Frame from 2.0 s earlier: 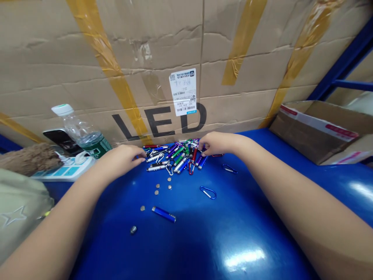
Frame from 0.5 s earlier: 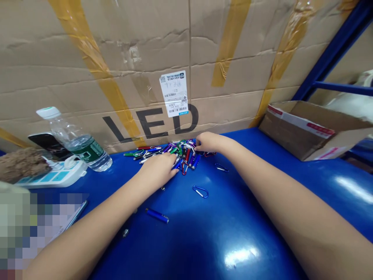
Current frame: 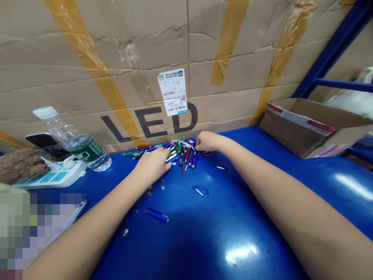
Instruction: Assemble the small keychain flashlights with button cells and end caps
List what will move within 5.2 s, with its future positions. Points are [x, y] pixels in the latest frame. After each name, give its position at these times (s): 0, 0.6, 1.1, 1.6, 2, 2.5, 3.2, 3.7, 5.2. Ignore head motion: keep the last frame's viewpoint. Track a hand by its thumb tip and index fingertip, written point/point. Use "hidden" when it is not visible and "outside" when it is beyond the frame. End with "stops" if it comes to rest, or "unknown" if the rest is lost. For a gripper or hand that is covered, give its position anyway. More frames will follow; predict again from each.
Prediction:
purple keychain flashlight: hidden [194, 135] [193, 140] [201, 135] [200, 138] [202, 138] [195, 125] [193, 131] hidden
green keychain flashlight: hidden hidden hidden hidden hidden [167, 146] [168, 136] [187, 134] [187, 138]
left hand: [171, 162]/[167, 160] [169, 160]/[165, 159] [169, 159]/[164, 159] [175, 160]/[170, 161] [170, 158]/[166, 159] [164, 152]/[164, 152] [167, 140]/[166, 143] [181, 132]/[178, 137] [178, 126]/[179, 130]
right hand: [197, 149]/[200, 150] [194, 137]/[197, 141] [193, 141]/[195, 144] [200, 137]/[199, 140] [199, 144]/[201, 144] [204, 143]/[206, 143] [194, 131]/[193, 128] [187, 125]/[186, 126] [180, 130]/[181, 133]

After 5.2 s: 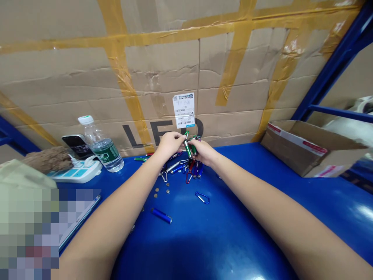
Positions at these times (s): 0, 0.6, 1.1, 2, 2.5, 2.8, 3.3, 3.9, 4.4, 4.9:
green keychain flashlight: [193, 149] [203, 142] [208, 145] [203, 144] [205, 150] [204, 152] hidden hidden [214, 157] [214, 157]
green keychain flashlight: [188, 146] [207, 143] [212, 146] [204, 145] hidden hidden hidden hidden hidden hidden
left hand: [186, 137]/[187, 140] [179, 171]/[176, 168] [185, 154]/[185, 155] [203, 160]/[200, 161] [199, 159]/[205, 159] [178, 150]/[182, 150] [159, 155]/[161, 157] [173, 158]/[174, 157] [158, 158]/[160, 157] [152, 164]/[152, 165]
right hand: [187, 141]/[188, 143] [202, 134]/[203, 134] [203, 139]/[204, 139] [200, 154]/[202, 152] [202, 156]/[206, 155] [208, 158]/[210, 154] [192, 150]/[192, 152] [189, 153]/[190, 155] [174, 163]/[171, 161] [166, 172]/[160, 172]

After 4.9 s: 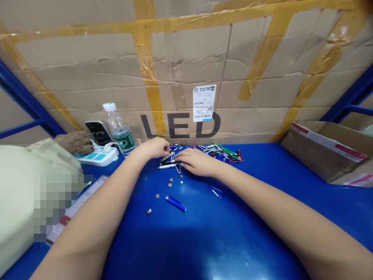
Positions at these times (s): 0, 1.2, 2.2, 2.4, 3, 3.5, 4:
blue carabiner clip: [238, 175] [238, 175] [238, 175] [238, 175] [236, 174] [231, 170] [215, 166]
blue keychain flashlight: hidden [174, 147] [174, 147] [173, 147] [173, 141] [190, 152] [213, 176]
left hand: [167, 155]/[167, 156] [161, 148]/[162, 149] [169, 148]/[170, 147] [168, 145]/[168, 146] [170, 140]/[169, 138] [189, 148]/[189, 146] [212, 166]/[211, 170]
right hand: [182, 163]/[175, 163] [197, 147]/[191, 146] [206, 138]/[200, 138] [215, 133]/[212, 135] [242, 177]/[245, 179] [232, 170]/[236, 177] [215, 170]/[215, 178]

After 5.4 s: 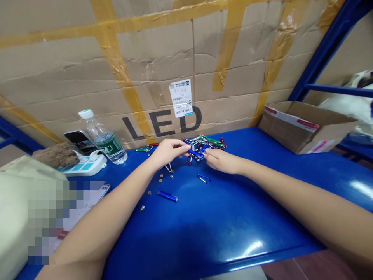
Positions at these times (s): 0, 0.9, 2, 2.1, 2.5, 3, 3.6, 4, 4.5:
blue flashlight body: [167, 195] [167, 195] [167, 195] [167, 195] [167, 195] [167, 195] [178, 185] [186, 177] [185, 179]
silver button cell: [149, 192] [149, 192] [149, 192] [149, 192] [149, 192] [154, 188] [160, 182] [178, 176] [179, 179]
blue keychain flashlight: [195, 154] [197, 149] [169, 140] [167, 143] hidden hidden hidden hidden hidden
left hand: [191, 147]/[191, 149] [192, 144]/[191, 145] [167, 137]/[166, 138] [164, 139]/[162, 140] [155, 151]/[153, 152] [150, 193]/[151, 190] [159, 186]/[161, 184] [175, 180]/[177, 175] [177, 181]/[178, 180]
right hand: [205, 156]/[209, 162] [203, 154]/[214, 162] [210, 149]/[214, 153] [210, 151]/[214, 156] [207, 175]/[211, 173] [195, 183]/[194, 177] [179, 188]/[177, 185] [181, 183]/[181, 181] [179, 185]/[179, 182]

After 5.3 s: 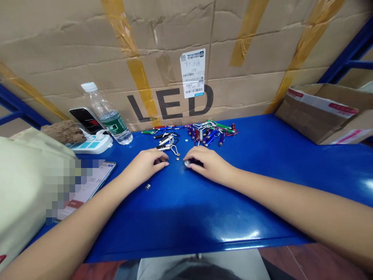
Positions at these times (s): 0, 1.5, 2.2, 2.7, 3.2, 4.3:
silver end cap: [148, 187] [148, 187] hidden hidden [156, 178] [183, 160]
silver button cell: hidden [168, 158] [185, 162] [187, 162] hidden hidden
left hand: [168, 163]/[170, 160] [168, 158]/[170, 156] [179, 165]/[184, 159] [175, 170]/[184, 165] [160, 180]/[157, 180] [186, 164]/[182, 162]

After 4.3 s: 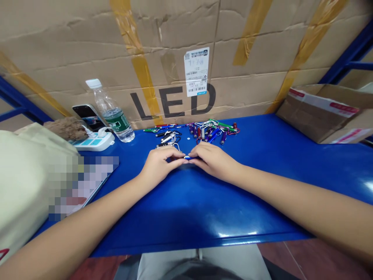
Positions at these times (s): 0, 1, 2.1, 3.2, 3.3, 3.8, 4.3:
blue flashlight body: [191, 158] [193, 158] [193, 160] [218, 139] [216, 138] [217, 148] [215, 151]
left hand: [189, 161]/[185, 158] [186, 160]/[185, 156] [187, 162]/[186, 158] [208, 160]/[206, 158] [212, 160]/[207, 154] [203, 157]/[202, 156] [206, 158]/[204, 157]
right hand: [189, 161]/[191, 161] [190, 160]/[193, 159] [189, 161]/[194, 162] [218, 144]/[225, 151] [217, 144]/[221, 149] [212, 153]/[217, 155] [212, 155]/[214, 156]

